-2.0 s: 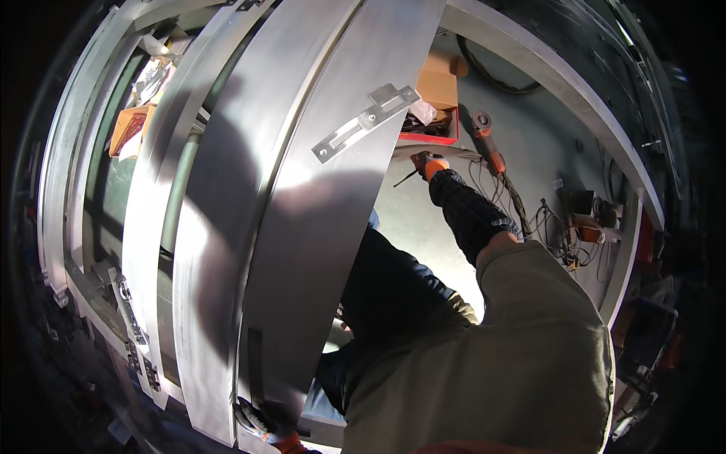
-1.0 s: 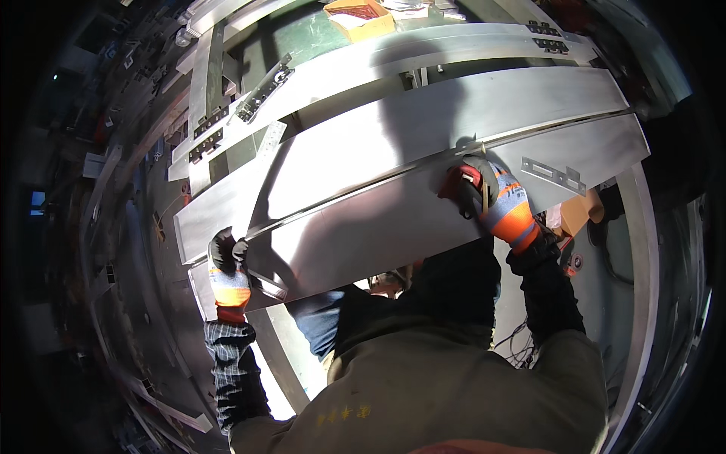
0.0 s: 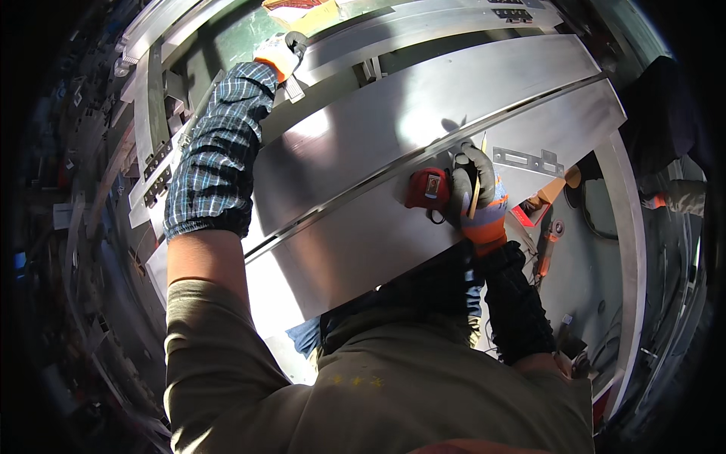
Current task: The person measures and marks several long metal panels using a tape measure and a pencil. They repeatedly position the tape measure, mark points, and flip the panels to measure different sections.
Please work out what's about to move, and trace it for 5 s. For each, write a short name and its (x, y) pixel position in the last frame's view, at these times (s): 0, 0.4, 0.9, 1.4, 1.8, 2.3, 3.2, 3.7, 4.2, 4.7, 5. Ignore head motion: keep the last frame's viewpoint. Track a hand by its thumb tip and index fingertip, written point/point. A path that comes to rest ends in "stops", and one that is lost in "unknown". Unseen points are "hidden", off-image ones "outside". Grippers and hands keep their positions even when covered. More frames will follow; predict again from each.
long metal panel: (397, 224) (397, 224) (397, 224) (397, 224) (397, 224) (397, 224) (397, 224) (397, 224) (397, 224) (397, 224) (349, 242)
red tape measure: (428, 188) (428, 188) (428, 188) (428, 188) (428, 188) (437, 189) (321, 130) stops
pencil: (478, 182) (481, 183) (518, 139) (547, 173) (559, 187) (481, 94) (461, 149) (459, 151) (464, 149) (385, 187) (386, 189)
metal try square: (295, 77) (297, 56) stops
metal strike plate: (529, 161) (529, 161) (522, 162) (515, 164) (530, 163) (451, 90) (436, 87) stops
metal mortise lock body: (204, 108) (204, 108) (204, 108) (204, 108) (204, 108) (204, 108) (210, 109) (198, 133) (295, 229) (303, 231) (301, 231)
left hand: (302, 43)/(292, 40) (268, 119)/(263, 101) (241, 282)/(232, 262) (240, 277)/(233, 259) (286, 261)/(281, 247) (438, 218)/(436, 155) (207, 139)/(187, 125) (193, 171)/(179, 154) (277, 261)/(254, 226) (285, 267)/(251, 231) (286, 266)/(254, 232)
right hand: (457, 170)/(459, 152) (452, 168)/(453, 144) (499, 134)/(502, 119) (524, 178)/(536, 152) (548, 195)/(550, 168) (482, 108)/(468, 80) (450, 159)/(439, 142) (445, 149)/(436, 138) (448, 146)/(443, 133) (368, 200)/(366, 178) (369, 196)/(372, 184)

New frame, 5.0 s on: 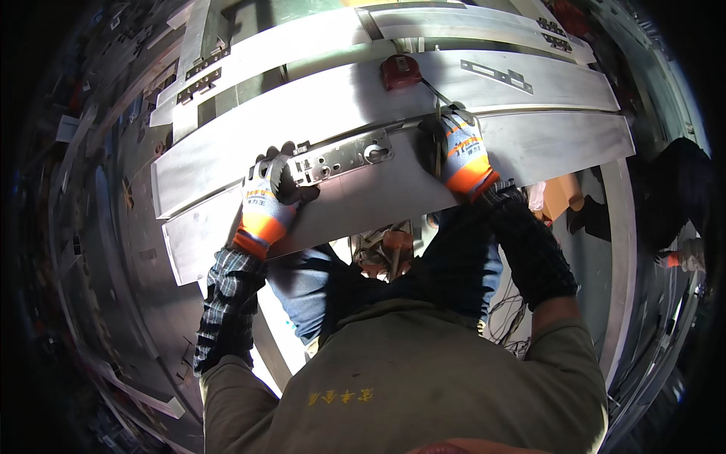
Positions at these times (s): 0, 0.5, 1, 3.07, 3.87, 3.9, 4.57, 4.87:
long metal panel: (386, 183) (380, 191) (371, 199) (377, 220) (378, 223) stops
pencil: (438, 137) (443, 135) (448, 134) (444, 146) (444, 150) stops
metal mortise lock body: (344, 158) (337, 167) (334, 176) (349, 177) stops
left hand: (312, 194)/(290, 150) (308, 203)/(284, 161) (306, 211)/(279, 179) (298, 206)/(295, 191) (288, 202)/(293, 186) (288, 202)/(293, 185) (312, 207)/(310, 193) (312, 199)/(312, 176)
right hand: (421, 139)/(425, 131) (425, 137)/(427, 129) (425, 142)/(428, 121) (434, 162)/(420, 141) (442, 160)/(422, 146) (442, 160)/(423, 146) (437, 162)/(418, 143) (437, 172)/(419, 143)

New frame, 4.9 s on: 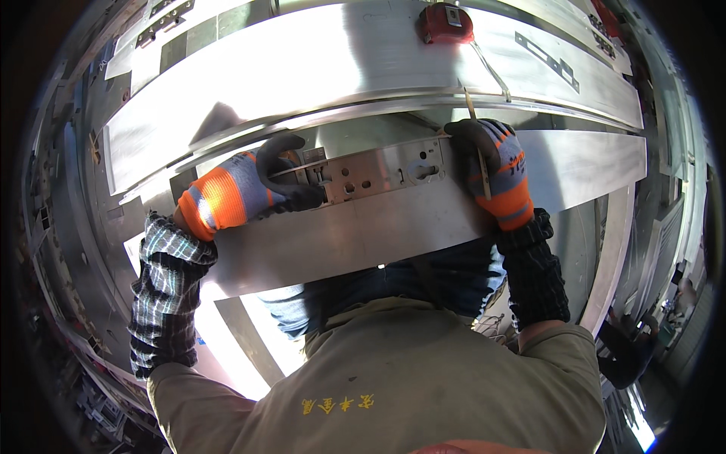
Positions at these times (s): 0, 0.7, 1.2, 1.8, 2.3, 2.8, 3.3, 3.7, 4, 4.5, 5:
long metal panel: (386, 217) (387, 216) (389, 221) (404, 250) (398, 280) (390, 279) (393, 281) (393, 283) (394, 281) (381, 277) (383, 274)
pencil: (479, 144) (484, 148) (492, 152) (517, 261) (545, 354) (379, 307) (378, 307) (380, 311) (380, 308) (442, 291) (440, 296)
metal mortise lock body: (372, 171) (376, 173) (380, 178) (400, 277) (405, 304) (357, 305) (355, 308) (353, 310) (352, 309) (367, 302) (367, 300)
left hand: (310, 184)/(309, 146) (306, 207)/(311, 168) (303, 213)/(316, 169) (339, 302)/(309, 262) (344, 310)/(322, 275) (339, 309)/(317, 279) (344, 312)/(320, 275) (346, 312)/(320, 285) (344, 311)/(319, 281) (332, 306)/(314, 278) (326, 306)/(315, 278)
right hand: (464, 163)/(451, 126) (469, 161)/(453, 128) (471, 166)/(463, 142) (485, 268)/(489, 249) (501, 337)/(504, 316) (363, 333)/(347, 336) (359, 336)/(343, 332) (364, 342)/(344, 338) (363, 334)/(340, 332) (398, 329)/(383, 310) (394, 329)/(381, 314)

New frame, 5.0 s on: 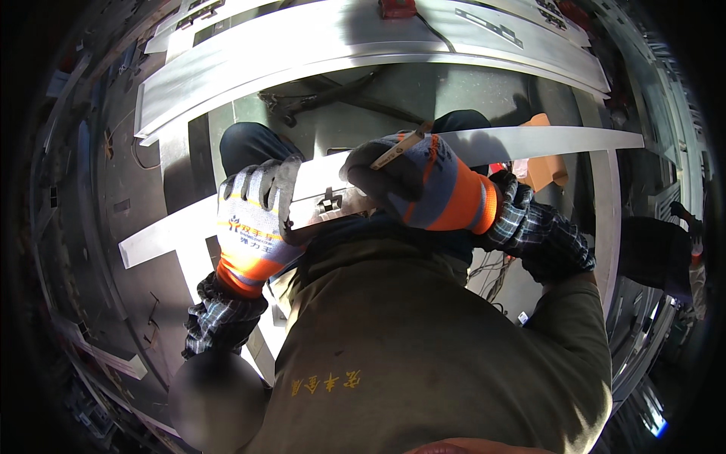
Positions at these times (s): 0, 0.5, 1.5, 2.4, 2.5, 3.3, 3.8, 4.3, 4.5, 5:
long metal panel: (357, 174) (368, 169) (366, 168) (471, 145) (482, 148) (468, 147) (399, 166) stops
pencil: (399, 148) (446, 131) (428, 145) (409, 215) (410, 213) (421, 199) (484, 152) (472, 141) (468, 142) (468, 146)
metal mortise lock body: (344, 203) (362, 198) (352, 200) (337, 194) (342, 188) (338, 187) (364, 195) stops
left hand: (306, 221)/(295, 163) (304, 215)/(292, 163) (306, 210)/(287, 163) (303, 201)/(282, 155) (311, 194)/(292, 147) (298, 208)/(277, 157) (307, 212)/(287, 162) stops
right hand: (362, 193)/(347, 168) (399, 167)/(383, 153) (396, 185)/(375, 161) (401, 198)/(385, 154) (400, 190)/(386, 151) (414, 180)/(408, 140) (443, 173)/(432, 155) (439, 169)/(425, 154) (436, 168)/(424, 154) (430, 171)/(420, 154)

